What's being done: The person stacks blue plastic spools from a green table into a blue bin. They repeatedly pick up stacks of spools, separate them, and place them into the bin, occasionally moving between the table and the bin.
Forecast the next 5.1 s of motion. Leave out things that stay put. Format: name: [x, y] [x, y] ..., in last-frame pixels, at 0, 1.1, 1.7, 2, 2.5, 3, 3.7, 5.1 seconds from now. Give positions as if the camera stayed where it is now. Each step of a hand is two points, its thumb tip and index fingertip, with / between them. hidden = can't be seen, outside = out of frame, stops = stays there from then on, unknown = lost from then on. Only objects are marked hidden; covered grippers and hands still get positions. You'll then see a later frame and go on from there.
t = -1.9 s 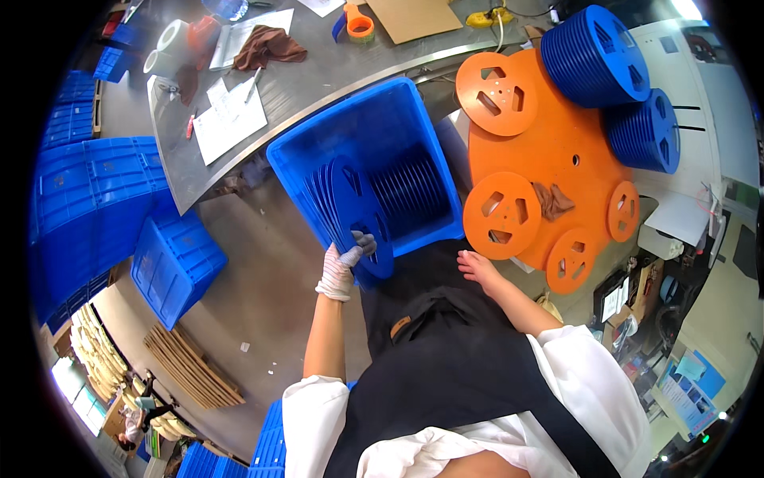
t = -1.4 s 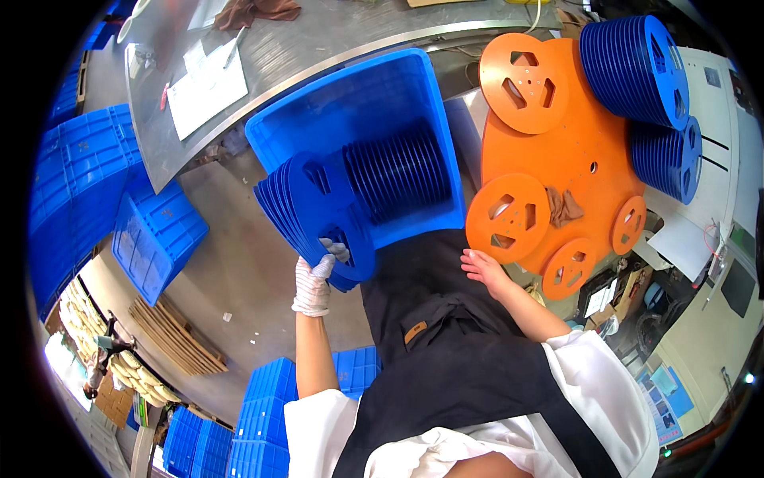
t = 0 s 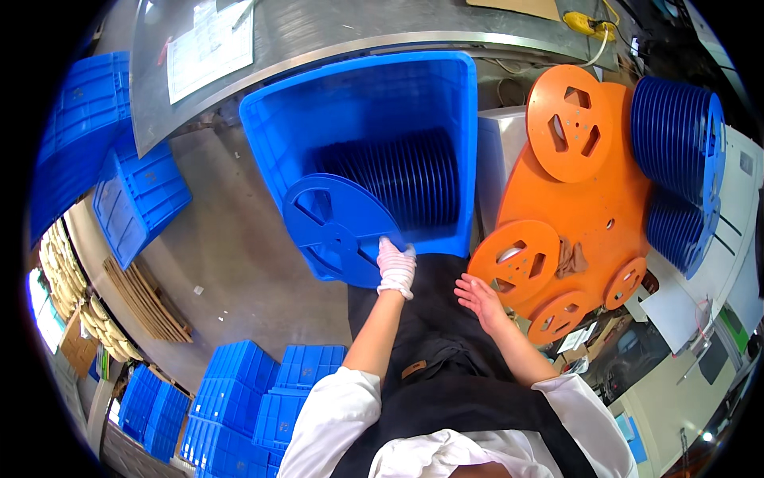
stack of blue plastic spools: [341, 229] [353, 182] [343, 191] [343, 191] [343, 191] hidden hidden hidden
stack of blue plastic spools: [697, 143] [697, 143] [703, 141] [697, 148] [701, 207] [508, 348] [411, 422] [469, 420]
left hand: [410, 244]/[384, 235] [358, 233]/[339, 218] [359, 301]/[351, 289] [384, 296]/[374, 283] [375, 284]/[367, 268] [299, 297]/[291, 272] [294, 379]/[264, 352] [194, 438]/[188, 409]
right hand: [474, 281]/[464, 276] [497, 275]/[491, 261] [677, 105]/[675, 110] [658, 133]/[659, 127] [670, 227]/[668, 216] [610, 428]/[588, 422] outside outside

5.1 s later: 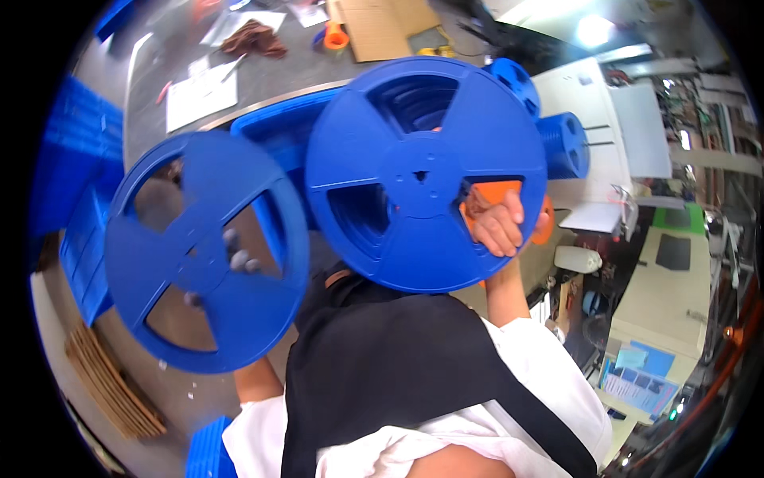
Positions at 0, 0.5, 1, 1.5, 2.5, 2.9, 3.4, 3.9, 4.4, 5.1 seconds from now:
stack of blue plastic spools: [424, 176] [423, 181] [401, 192] [425, 181] [441, 185] [425, 207] [426, 203] [314, 198] [320, 189] [378, 201]
stack of blue plastic spools: [205, 251] [286, 192] [267, 217] [247, 235] [308, 210] [277, 221] [259, 231] [243, 289] [285, 210] [284, 200]
left hand: [192, 300]/[211, 230] [312, 218]/[286, 189] [302, 237]/[322, 211] [233, 269]/[284, 223] [340, 236]/[346, 217] [315, 251]/[332, 219] [245, 253]/[290, 227] [262, 306]/[263, 302] [298, 226]/[294, 218] [301, 212]/[289, 195]
right hand: [552, 215]/[523, 218] [544, 208]/[505, 211] [435, 207]/[407, 195] [541, 202]/[510, 200] [491, 256]/[447, 233] [447, 221]/[422, 207] [475, 189]/[456, 189] [341, 200]/[333, 204] [331, 192]/[328, 195] [420, 217]/[412, 220]

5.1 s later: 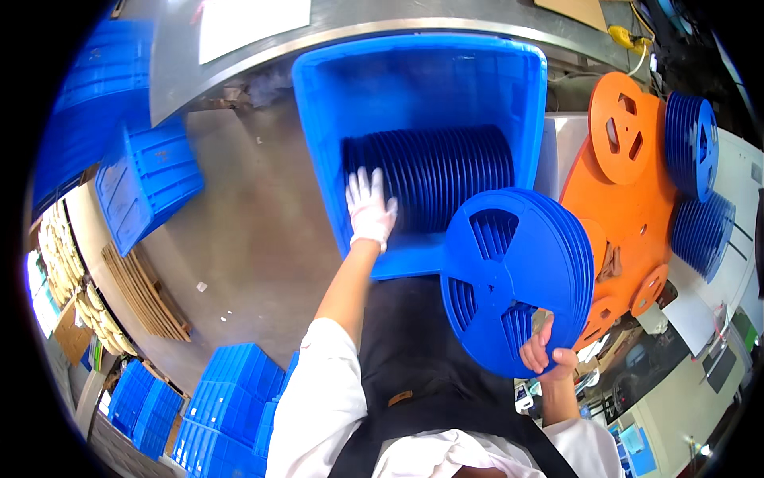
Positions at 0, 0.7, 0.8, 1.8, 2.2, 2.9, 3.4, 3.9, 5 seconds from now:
stack of blue plastic spools: [513, 283] [546, 317] [549, 323] outside [582, 438] outside outside [578, 433] outside
stack of blue plastic spools: [368, 185] [371, 210] [371, 210] hidden hidden hidden hidden hidden hidden
stack of blue plastic spools: hidden hidden hidden [263, 472] [243, 466] [246, 451] outside outside [230, 475]
left hand: [390, 205]/[378, 177] [375, 284]/[367, 255] [370, 283]/[361, 255] outside/[328, 464] [225, 467]/[289, 468] outside/[311, 431] outside outside outside
right hand: [558, 352]/[545, 338] [624, 386]/[601, 377] [630, 390]/[607, 383] outside/[564, 462] [643, 477]/[644, 443] unknown

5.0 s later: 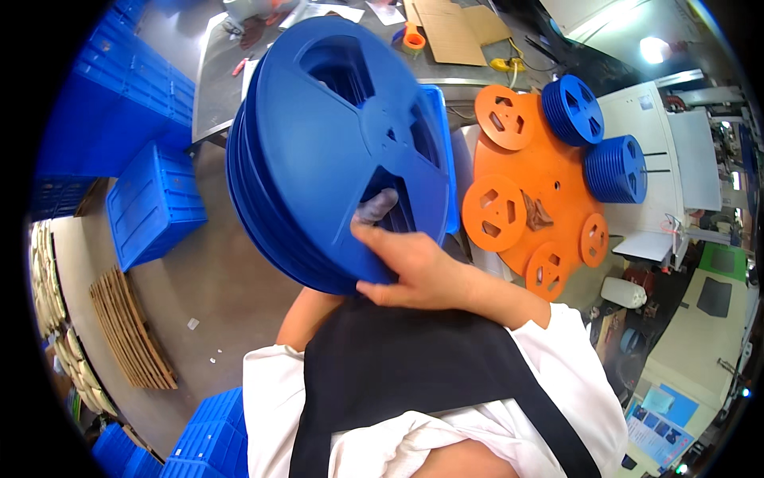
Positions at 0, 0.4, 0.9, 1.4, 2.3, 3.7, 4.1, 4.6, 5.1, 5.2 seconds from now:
stack of blue plastic spools: [364, 149] [434, 141] [511, 135] [502, 127] [364, 158] [371, 151] [357, 171] [380, 163] [416, 159] [425, 158]
stack of blue plastic spools: [292, 179] [301, 185] [277, 176] [273, 199] [360, 165] [336, 174] [341, 188] [325, 163] [341, 164] [342, 159]
left hand: [384, 198]/[390, 177] [340, 206]/[365, 177] [268, 212]/[303, 183] [248, 229]/[269, 207] [372, 209]/[387, 194] [377, 207]/[368, 208] [397, 233]/[392, 231] [352, 228]/[344, 224] [364, 197]/[347, 184] [364, 199]/[348, 185]
right hand: [366, 290]/[349, 225] [456, 216]/[447, 160] [609, 189]/[586, 161] [597, 174]/[579, 149] [314, 284]/[305, 224] [398, 165]/[397, 159] [367, 166]/[367, 171] [403, 160]/[396, 163] [446, 162]/[440, 166] [454, 161]/[450, 164]

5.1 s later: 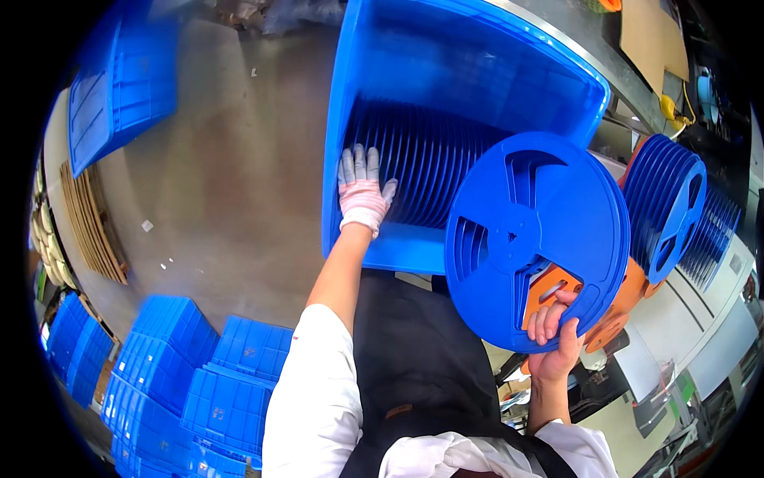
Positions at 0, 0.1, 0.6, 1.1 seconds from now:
stack of blue plastic spools: [532, 241] [546, 247] [613, 260] [643, 227]
stack of blue plastic spools: [372, 161] [380, 156] [415, 153] [478, 151]
left hand: [393, 182]/[373, 149] [392, 188]/[374, 156] [373, 208]/[347, 185] [500, 230]/[518, 205]
right hand: [581, 322]/[562, 293] [592, 331]/[574, 291] [651, 334]/[636, 300] [653, 350]/[642, 288]

